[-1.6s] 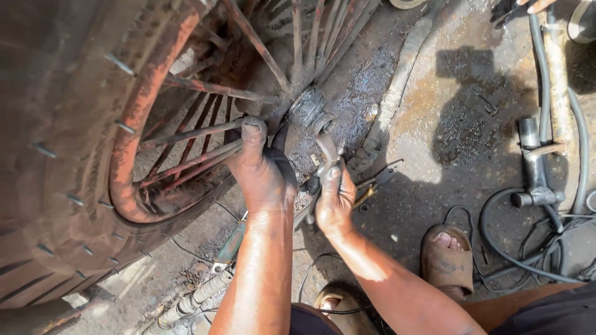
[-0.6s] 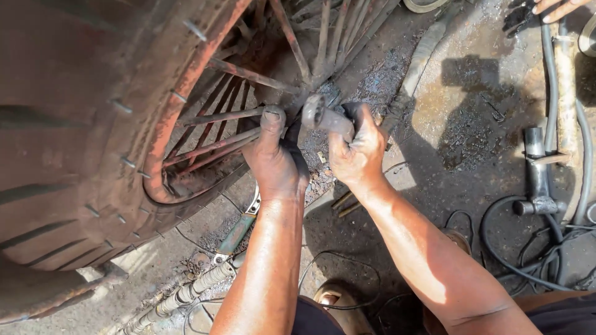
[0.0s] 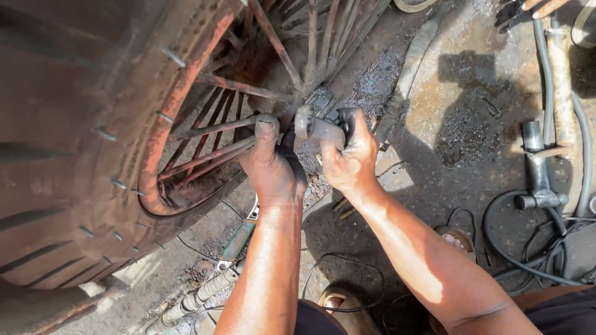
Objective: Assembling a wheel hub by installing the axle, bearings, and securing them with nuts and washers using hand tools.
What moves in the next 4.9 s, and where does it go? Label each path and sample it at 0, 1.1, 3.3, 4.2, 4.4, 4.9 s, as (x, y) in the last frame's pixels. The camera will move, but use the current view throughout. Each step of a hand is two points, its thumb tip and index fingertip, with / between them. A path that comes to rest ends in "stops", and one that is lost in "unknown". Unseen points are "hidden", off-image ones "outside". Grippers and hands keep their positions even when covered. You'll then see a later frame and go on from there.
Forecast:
offset double-ended ring wrench: (335, 136) (341, 158) (285, 208) (345, 238) (315, 235) (290, 206)
right hand: (328, 128)/(330, 129) (333, 114)/(322, 132) (316, 182)/(291, 174) (375, 186)/(363, 172) (332, 277)/(322, 228) (325, 165)/(317, 160)

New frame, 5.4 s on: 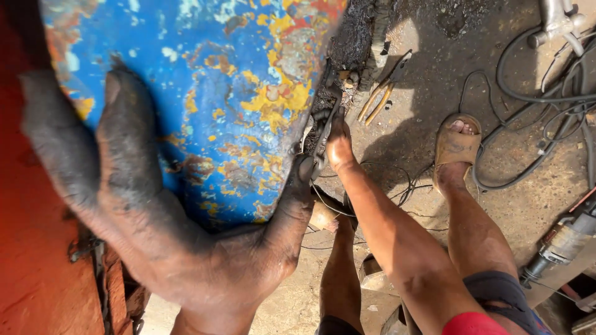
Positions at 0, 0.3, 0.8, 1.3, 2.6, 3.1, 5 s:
offset double-ended ring wrench: (325, 135) (329, 178) (388, 169) (421, 218) (375, 143) (332, 124) (383, 191)
left hand: (305, 155)/(122, 93) (302, 159)/(117, 73) (353, 241)/(321, 208) (257, 140)/(269, 123) (346, 242)/(345, 222) (251, 220)/(180, 169) (282, 206)/(239, 180)
right hand: (342, 115)/(317, 123) (337, 133)/(311, 139) (383, 158)/(384, 172) (407, 199)/(406, 202) (377, 142)/(365, 141) (336, 120)/(335, 107) (393, 170)/(388, 166)

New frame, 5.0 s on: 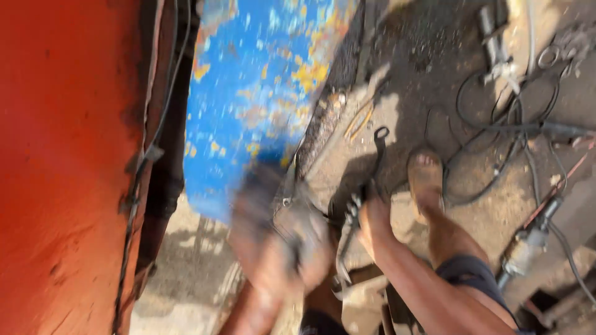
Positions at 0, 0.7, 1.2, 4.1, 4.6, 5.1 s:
offset double-ended ring wrench: (360, 203) (427, 113) (410, 100) (411, 139) stops
left hand: (289, 178)/(264, 156) (272, 151)/(259, 143) (279, 140)/(265, 133) (225, 220)/(220, 227) (219, 217)/(205, 214) (229, 223)/(230, 211)
right hand: (369, 184)/(364, 181) (429, 115)/(411, 112) (410, 105)/(401, 100) (325, 106)/(328, 96) (330, 109)/(333, 98) (335, 105)/(336, 106)

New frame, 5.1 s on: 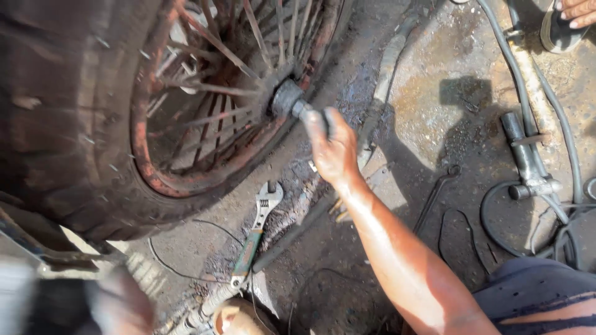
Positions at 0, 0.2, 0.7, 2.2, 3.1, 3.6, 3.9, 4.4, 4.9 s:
green-handled adjustable wrench: (256, 232) (256, 232) (256, 232) (260, 227) (286, 173) (281, 167) (281, 153) (285, 149) (283, 148)
left hand: (119, 269)/(133, 251) (234, 193)/(171, 153) (299, 170)/(285, 135) (274, 236)/(251, 225) (278, 206)/(278, 200) (279, 191)/(273, 200) (283, 169)/(276, 170) (295, 147)/(283, 148) (292, 145)/(280, 145)
right hand: (313, 120)/(318, 132) (334, 109)/(332, 115) (303, 142)/(306, 118) (409, 140)/(419, 141) (371, 209)/(379, 210) (329, 207)/(335, 204) (244, 240)/(240, 223) (230, 237)/(225, 220) (261, 237)/(257, 224)

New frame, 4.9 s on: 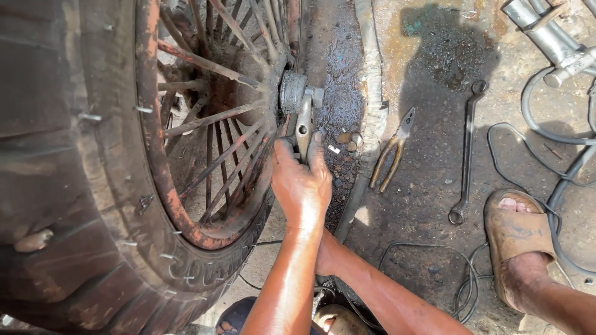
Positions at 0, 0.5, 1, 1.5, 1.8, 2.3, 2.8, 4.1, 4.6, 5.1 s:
offset double-ended ring wrench: (468, 153) (468, 153) (468, 153) (468, 153) (468, 153) (425, 167) (352, 163) (336, 164) (329, 208) (354, 239)
left hand: (312, 139)/(298, 145) (318, 130)/(301, 142) (315, 134)/(303, 145) (307, 170)/(310, 176) (306, 171)/(308, 171) (308, 170)/(313, 175) (306, 167)/(311, 179) (308, 165)/(315, 172) (306, 167)/(315, 167) (305, 171)/(317, 174)
right hand: (313, 241)/(304, 230) (325, 239)/(315, 227) (280, 244)/(269, 229) (304, 244)/(302, 220) (456, 169)/(480, 165) (421, 174)/(420, 172) (357, 164)/(342, 171) (335, 163)/(324, 152) (336, 209)/(321, 206) (347, 235)/(327, 230)

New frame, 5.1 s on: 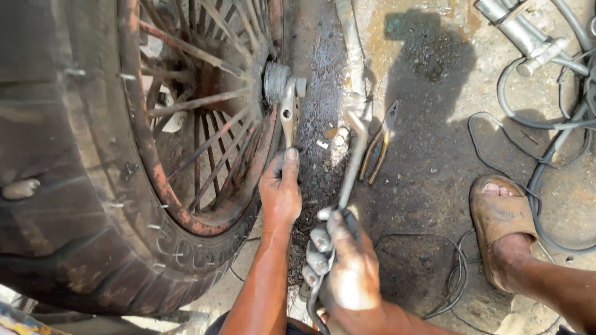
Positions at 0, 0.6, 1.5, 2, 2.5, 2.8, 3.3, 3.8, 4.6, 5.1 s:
offset double-ended ring wrench: (341, 209) (326, 148) (322, 153) (320, 172) (314, 181) (309, 191) (329, 183) (358, 167) (349, 145) (325, 134)
green-handled adjustable wrench: (289, 138) (291, 135) (293, 135) (295, 127) (297, 132) (295, 131) (288, 131) (284, 132) (292, 128) (292, 127)
steel hex axle nut: (301, 87) (305, 84) (306, 85) (306, 78) (301, 82) (298, 80) (311, 79) (302, 82) (302, 82) (307, 80)
left hand: (292, 152)/(304, 157) (294, 148)/(305, 168) (288, 145)/(305, 157) (297, 138)/(304, 147) (296, 136)/(295, 128) (296, 135)/(305, 134) (291, 141)/(296, 151) (288, 140)/(302, 142) (290, 129)/(308, 148) (293, 129)/(305, 140)
right hand: (335, 210)/(316, 209) (334, 149)/(316, 149) (329, 149)/(307, 164) (332, 175)/(311, 174) (323, 187)/(303, 198) (320, 195)/(302, 204) (327, 199)/(306, 203) (357, 176)/(342, 169) (354, 145)/(335, 163) (332, 130)/(310, 150)

